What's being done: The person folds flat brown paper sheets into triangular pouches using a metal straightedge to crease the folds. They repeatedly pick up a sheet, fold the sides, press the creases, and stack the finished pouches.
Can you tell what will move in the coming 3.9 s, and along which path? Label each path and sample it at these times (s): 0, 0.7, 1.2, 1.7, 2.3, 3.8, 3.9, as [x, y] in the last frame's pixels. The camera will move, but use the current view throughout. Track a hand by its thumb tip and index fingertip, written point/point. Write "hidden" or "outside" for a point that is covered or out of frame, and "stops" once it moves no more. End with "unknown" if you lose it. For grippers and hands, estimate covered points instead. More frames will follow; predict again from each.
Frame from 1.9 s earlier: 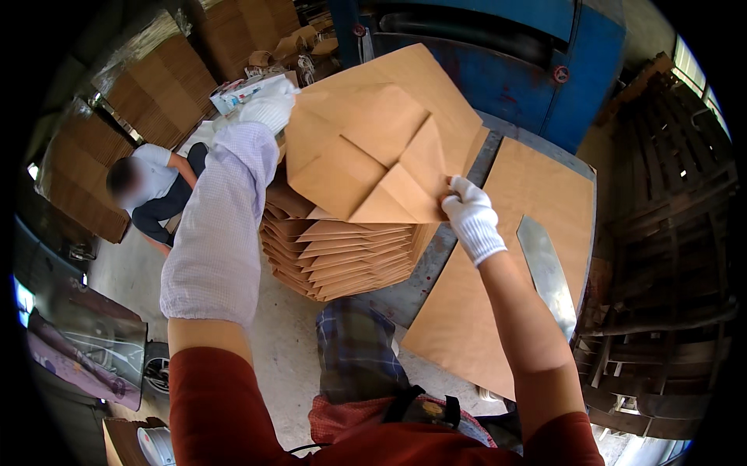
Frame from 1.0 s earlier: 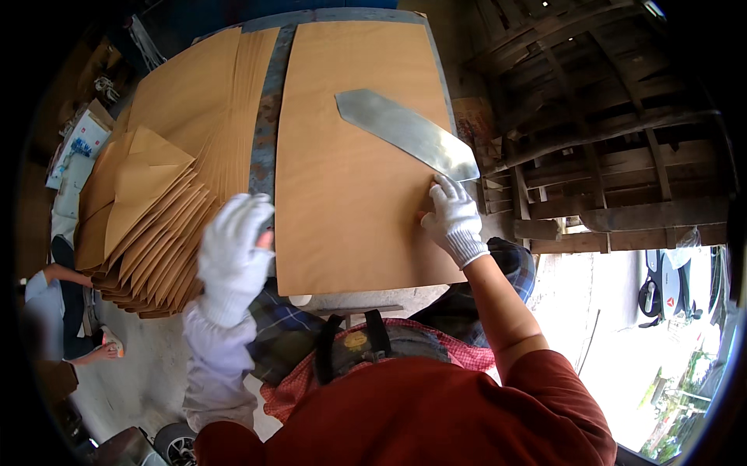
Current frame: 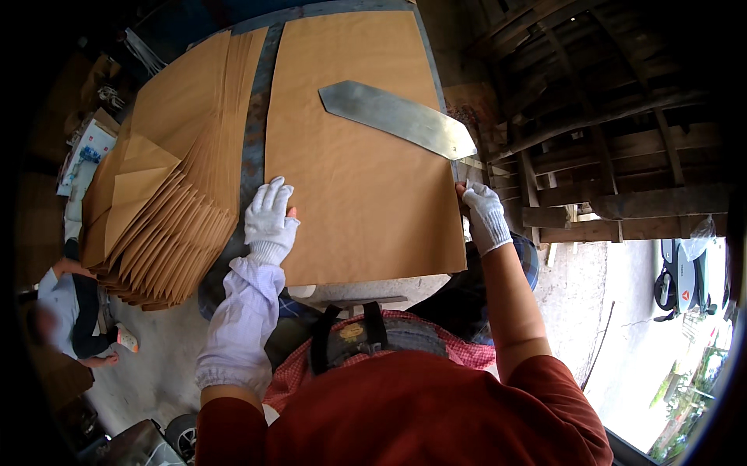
brown paper pouch: [358, 147] [356, 148] [349, 144] [347, 127] [351, 118] [350, 132] [346, 133]
left hand: [290, 215]/[286, 189] [290, 215]/[287, 188] [264, 230]/[260, 217] [276, 185]/[269, 199] [369, 213]/[371, 161] [313, 144]/[315, 124] [313, 143]/[319, 124]
right hand: [458, 188]/[452, 188] [460, 197]/[452, 184] [445, 196]/[449, 193] [450, 189]/[457, 176] [353, 193]/[355, 154] [377, 266]/[378, 238] [379, 273]/[384, 237]

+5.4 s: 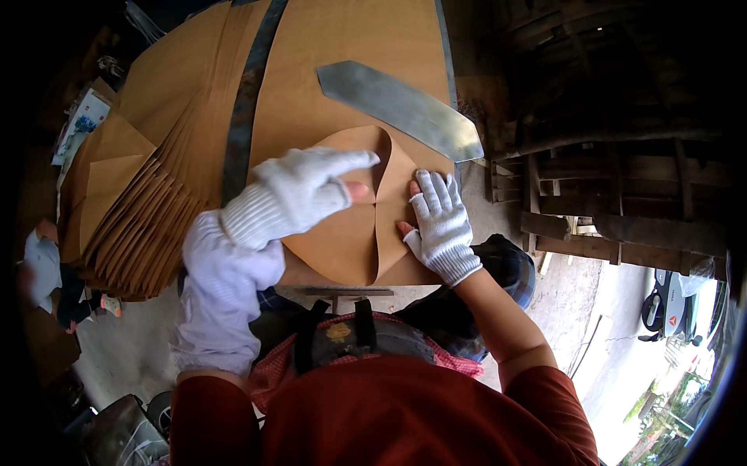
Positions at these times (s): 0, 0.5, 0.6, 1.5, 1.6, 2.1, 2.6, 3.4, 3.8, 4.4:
pointed metal straightedge: [402, 108] [402, 108] [402, 108] [379, 100] [345, 153] [337, 205] [341, 203] [341, 200] [346, 179] hidden
brown paper pouch: [356, 134] [350, 129] [350, 129] [350, 128] [357, 133] [346, 128] [346, 123] [348, 122] [347, 99] [357, 88]
left hand: [358, 189]/[366, 158] [294, 222]/[278, 178] [298, 227]/[285, 183] [346, 203]/[331, 150] [333, 215]/[311, 169] [301, 251]/[292, 218] [289, 253]/[289, 220] [294, 229]/[294, 221] [311, 215]/[280, 179] [329, 211]/[337, 174]
right hand: [404, 225]/[417, 186] [360, 190]/[372, 149] [359, 190]/[369, 148] [434, 102]/[445, 100] [418, 144]/[423, 138] [382, 177]/[388, 170] [347, 227]/[351, 181] [411, 241]/[390, 223] [396, 214]/[412, 172] [395, 205]/[391, 178]

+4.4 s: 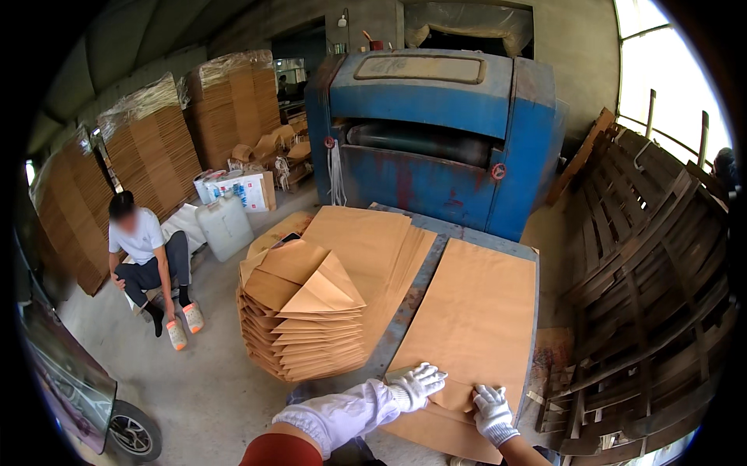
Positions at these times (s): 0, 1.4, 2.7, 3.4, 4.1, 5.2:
brown paper pouch: [470, 329] [471, 337] [346, 265] stops
left hand: [423, 404]/[440, 382] [420, 349]/[418, 348] [310, 346]/[304, 316] [389, 380]/[397, 361] [389, 379]/[399, 360] [379, 367]/[372, 371]
right hand: [471, 414]/[475, 396] [510, 407]/[511, 396] [470, 409]/[483, 390] [510, 413]/[515, 411] [510, 411]/[516, 410] [512, 405]/[514, 404]

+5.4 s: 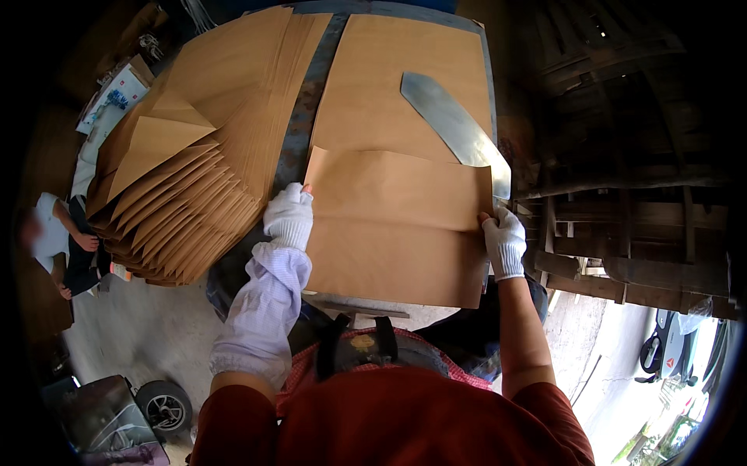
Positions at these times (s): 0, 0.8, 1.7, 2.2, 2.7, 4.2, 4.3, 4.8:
brown paper pouch: [403, 137] [402, 133] [412, 130] [407, 139] [406, 155] [399, 153] stops
left hand: [308, 187]/[296, 192] [317, 184]/[296, 167] [381, 175]/[365, 150] [365, 217]/[370, 172] [370, 203]/[371, 203] [319, 163]/[342, 140] [301, 184]/[322, 165] [348, 239]/[344, 193]
right hand: [481, 214]/[488, 214] [426, 220]/[442, 183] [468, 252]/[479, 235] [416, 242]/[416, 206] [501, 282]/[516, 226] [433, 245]/[451, 209] [420, 228]/[440, 192] [412, 213]/[430, 179]

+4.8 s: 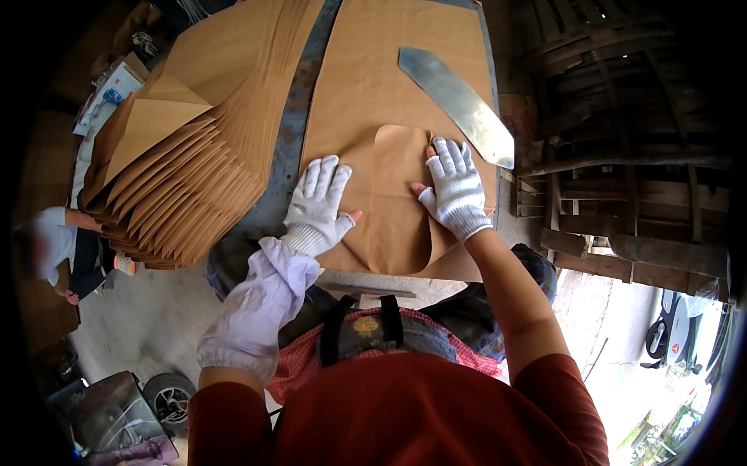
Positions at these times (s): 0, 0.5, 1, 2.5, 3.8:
pointed metal straightedge: [458, 105] [459, 94] [401, 168] [401, 195] [397, 184]
brown paper pouch: [400, 128] [408, 118] [403, 108] [409, 125] [400, 121]
left hand: [350, 214]/[344, 166] [377, 226]/[368, 169] [408, 200]/[388, 152] [339, 235]/[343, 201] [354, 210]/[339, 197]
right hand: [415, 185]/[432, 150] [485, 140]/[502, 127] [480, 162]/[479, 155] [408, 216]/[417, 175] [447, 222]/[455, 207]

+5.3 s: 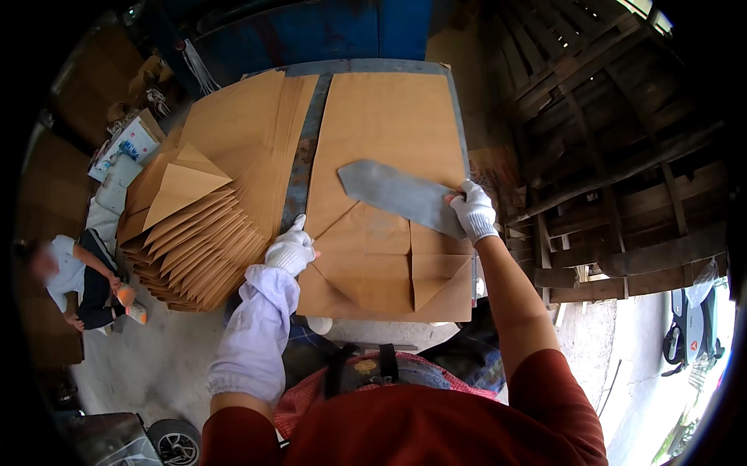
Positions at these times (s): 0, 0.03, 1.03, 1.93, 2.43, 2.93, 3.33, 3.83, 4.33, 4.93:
pointed metal straightedge: [406, 197] [418, 183] [424, 168] stops
brown paper pouch: [389, 189] [388, 189] [211, 175] [215, 156] stops
brown paper pouch: hidden hidden [355, 184] [386, 207] [386, 205] [381, 184] stops
left hand: [311, 256]/[307, 251] [310, 257]/[308, 254] [164, 237]/[159, 238] [324, 256]/[322, 230] [298, 264]/[313, 246] [306, 235]/[296, 241] [310, 231]/[302, 239] [378, 262]/[384, 215] [354, 232]/[341, 192] [350, 244]/[350, 209]
right hand: [447, 203]/[457, 192] [451, 201]/[458, 189] [243, 220]/[242, 209] [456, 260]/[472, 247] [464, 264]/[461, 260] [461, 242]/[466, 238] [463, 237]/[466, 222] [376, 242]/[378, 208] [439, 245]/[450, 217] [388, 257]/[387, 218]

